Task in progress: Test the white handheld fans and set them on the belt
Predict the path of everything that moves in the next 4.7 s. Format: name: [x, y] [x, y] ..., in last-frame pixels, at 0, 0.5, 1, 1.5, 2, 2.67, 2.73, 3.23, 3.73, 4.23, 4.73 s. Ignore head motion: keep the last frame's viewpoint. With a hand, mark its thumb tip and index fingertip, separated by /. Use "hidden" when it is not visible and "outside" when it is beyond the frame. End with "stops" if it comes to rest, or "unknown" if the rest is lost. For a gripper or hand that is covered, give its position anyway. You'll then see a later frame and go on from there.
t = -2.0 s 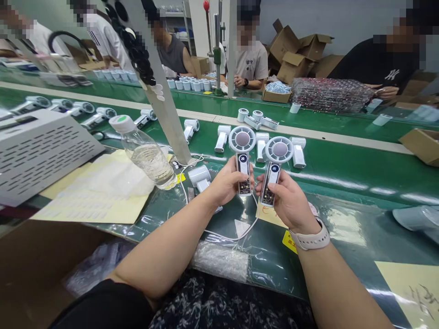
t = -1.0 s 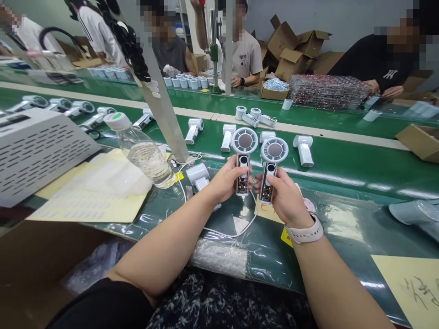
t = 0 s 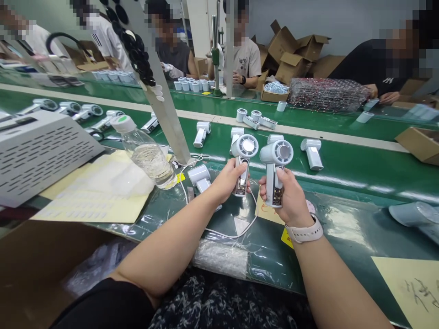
white handheld fan: [243, 162] [248, 162] [246, 168] [256, 169] [258, 171] [254, 170] [256, 180] [193, 175] [238, 171] [285, 169] [422, 204]
white handheld fan: [276, 169] [278, 163] [285, 171] [290, 168] [288, 171] [288, 164] [291, 171] hidden [312, 165] [314, 175] outside
left hand: [253, 162]/[243, 166] [248, 162]/[243, 159] [248, 166]/[252, 167] [255, 171]/[257, 167] [253, 171]/[258, 164] [263, 190]/[262, 162] [263, 194]/[266, 168] [218, 160]/[235, 168] [245, 168]/[255, 160] [265, 175]/[254, 153] [265, 192]/[265, 179]
right hand: [277, 167]/[273, 171] [286, 166]/[276, 167] [286, 169]/[275, 175] [297, 167]/[288, 160] [288, 168]/[284, 159] [273, 187]/[285, 163] [272, 196]/[288, 167] [399, 226]/[344, 222] [279, 184]/[295, 159] [279, 198]/[297, 161] [412, 225]/[431, 213]

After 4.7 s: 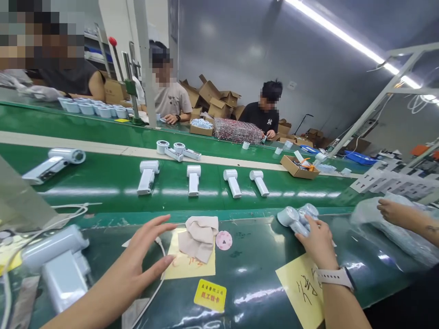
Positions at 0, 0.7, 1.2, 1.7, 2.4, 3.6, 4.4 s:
white handheld fan: [291, 222] [296, 239] stops
white handheld fan: [309, 218] [312, 233] [312, 233] [312, 233] hidden hidden hidden
white handheld fan: [232, 182] [236, 183] [119, 222] [91, 219] [80, 229] [95, 223] [101, 227]
white handheld fan: [259, 182] [249, 181] [154, 206] [121, 210] [115, 213] [123, 215] [159, 209]
white charging cable: [144, 311] [144, 311] [144, 311] outside outside outside outside
left hand: [171, 254]/[176, 231] [170, 260]/[179, 244] [97, 214]/[139, 217] [23, 217]/[109, 214] outside/[100, 234] [37, 211]/[108, 213] [54, 221]/[122, 215]
right hand: [300, 233]/[305, 219] [235, 193]/[240, 192] [127, 258]/[142, 244] [134, 270]/[133, 272] [101, 282]/[109, 302] [192, 240]/[196, 249] [148, 241]/[146, 237]

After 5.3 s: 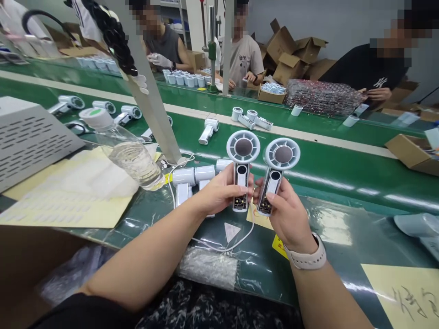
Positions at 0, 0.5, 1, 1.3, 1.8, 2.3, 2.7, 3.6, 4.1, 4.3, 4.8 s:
white handheld fan: [241, 167] [236, 162] [235, 163] [238, 166] [239, 169] [239, 172] [247, 172] [249, 175] [253, 178] stops
white handheld fan: [276, 172] [266, 176] [266, 180] [271, 180] [269, 179] [275, 177] [277, 182] [287, 185] [283, 186] stops
left hand: [250, 188]/[247, 172] [243, 182]/[240, 168] [244, 175]/[238, 167] [247, 177]/[242, 174] [248, 177]/[246, 178] [246, 167]/[236, 170] [241, 173]/[237, 166] [251, 179]/[253, 168] [251, 182]/[247, 175] [252, 184]/[248, 175] [252, 185]/[251, 173]
right hand: [264, 189]/[264, 179] [258, 189]/[257, 185] [260, 188]/[257, 190] [265, 187]/[262, 189] [262, 186]/[260, 189] [281, 175]/[267, 183] [281, 179]/[269, 179] [297, 179]/[281, 180] [288, 179]/[279, 173] [287, 180]/[280, 174] [291, 183]/[282, 171]

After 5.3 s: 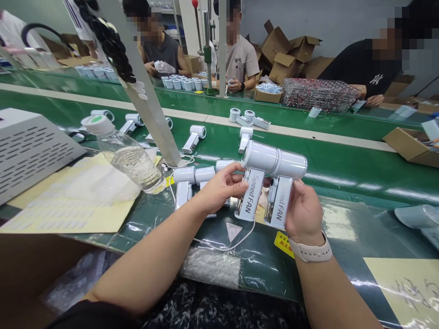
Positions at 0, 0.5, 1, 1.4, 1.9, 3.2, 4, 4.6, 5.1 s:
white handheld fan: [255, 178] [254, 177] [256, 177] [245, 205] [189, 155] hidden hidden hidden hidden
white handheld fan: [284, 186] [283, 185] [285, 183] [289, 208] [402, 210] [305, 209] [252, 213] [246, 218] [243, 205]
left hand: [252, 186]/[249, 174] [253, 185]/[252, 174] [254, 186]/[257, 173] [250, 193]/[260, 184] [216, 169]/[218, 155] [79, 233]/[87, 236] [235, 240]/[224, 241] [120, 205]/[121, 202] [105, 203]/[113, 201]
right hand: [293, 180]/[282, 173] [290, 180]/[283, 164] [280, 183]/[282, 171] [264, 208]/[273, 188] [350, 215]/[334, 213] [268, 207]/[271, 204] [248, 212]/[241, 206] [250, 204]/[233, 202] [245, 211]/[239, 200]

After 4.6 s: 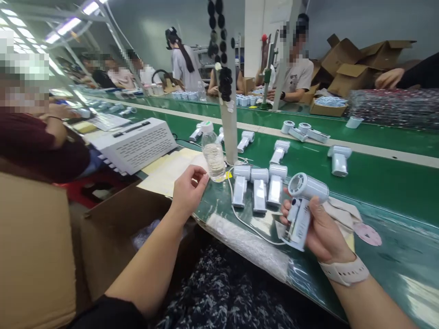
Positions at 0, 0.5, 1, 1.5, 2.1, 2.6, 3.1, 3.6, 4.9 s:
white handheld fan: [302, 208] [299, 199] [305, 198] [295, 196] [271, 200] [272, 205] [144, 235] hidden hidden
white handheld fan: [339, 158] [339, 158] [339, 158] [339, 158] [339, 158] [339, 158] [339, 158] [339, 158] [294, 155]
white handheld fan: [279, 151] [279, 151] [279, 151] [279, 151] [279, 151] [279, 151] [279, 151] [279, 151] [282, 168]
translucent plastic bag: [178, 168] [185, 167] [188, 158] [232, 167] [230, 170] [250, 200] [152, 225] hidden hidden
left hand: [205, 177]/[204, 176] [188, 177]/[191, 177] [177, 159]/[175, 152] [254, 186]/[255, 189] [268, 185]/[281, 178] [264, 188]/[272, 166] [131, 192]/[133, 177] [146, 159]/[147, 158] [287, 157]/[296, 162]
right hand: [310, 195]/[288, 195] [301, 203]/[294, 193] [312, 203]/[297, 192] [293, 199]/[289, 188] [268, 209]/[267, 194] [298, 234]/[267, 209] [270, 226]/[260, 215] [311, 225]/[303, 219] [288, 184]/[294, 178]

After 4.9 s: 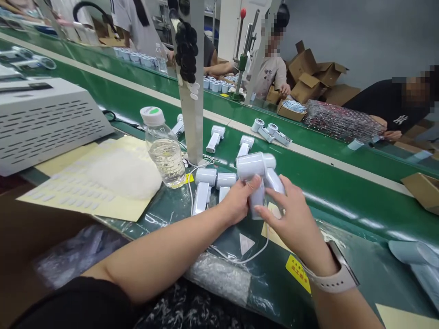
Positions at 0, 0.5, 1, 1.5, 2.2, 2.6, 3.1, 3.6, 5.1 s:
white handheld fan: [272, 175] [270, 171] [267, 171] [267, 173] [275, 177] [263, 173] hidden hidden [284, 203]
white handheld fan: [253, 181] [250, 173] [249, 175] [245, 175] [254, 182] [246, 170] [273, 201] [272, 204] [266, 196]
white charging cable: [237, 262] [238, 269] [236, 283] [237, 275] [241, 281] [248, 270] stops
left hand: [262, 174]/[267, 175] [240, 156]/[256, 172] [233, 157]/[250, 181] [224, 158]/[249, 180] [232, 166]/[255, 185] [230, 155]/[250, 178] [275, 190]/[281, 203] [282, 197]/[275, 201] [253, 167]/[265, 204]
right hand: [260, 203]/[264, 192] [252, 217]/[249, 215] [248, 212]/[251, 226] [257, 210]/[255, 225] [261, 208]/[256, 223] [264, 215]/[267, 227] [279, 213]/[273, 215] [279, 214]/[275, 221] [302, 201]/[309, 197]

